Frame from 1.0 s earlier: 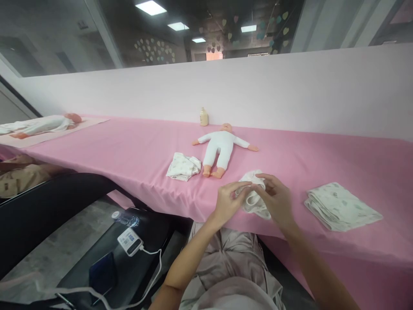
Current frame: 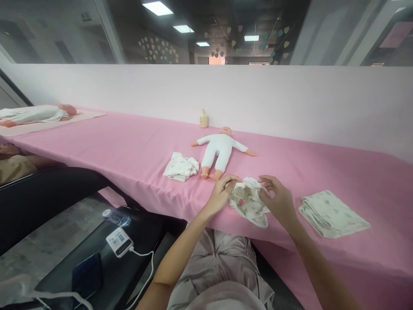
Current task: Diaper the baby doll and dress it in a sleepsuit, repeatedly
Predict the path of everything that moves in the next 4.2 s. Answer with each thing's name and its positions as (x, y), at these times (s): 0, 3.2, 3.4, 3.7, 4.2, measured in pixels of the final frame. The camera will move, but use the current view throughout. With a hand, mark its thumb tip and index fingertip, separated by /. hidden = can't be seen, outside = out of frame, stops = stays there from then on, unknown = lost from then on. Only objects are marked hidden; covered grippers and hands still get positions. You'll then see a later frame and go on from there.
baby doll with white cloth body: (219, 146) (215, 147) (214, 141) (221, 120) (265, 163)
white printed baby top: (248, 200) (264, 166) stops
left hand: (237, 180)/(243, 181) (219, 138)/(208, 139) (216, 134)/(207, 130) (219, 120)/(212, 107) (262, 164)/(252, 147)

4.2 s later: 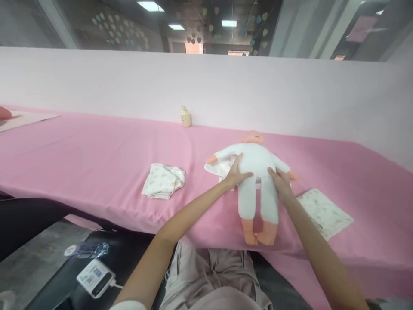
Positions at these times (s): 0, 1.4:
left hand: (255, 174)/(242, 153) (228, 165)/(227, 156)
right hand: (268, 168)/(267, 168) (229, 152)/(228, 144)

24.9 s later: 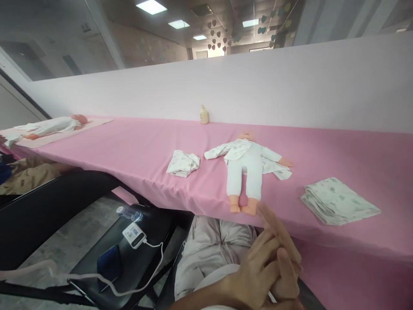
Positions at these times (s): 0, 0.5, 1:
left hand: outside/(301, 276) outside/(302, 279) (286, 228)/(284, 211)

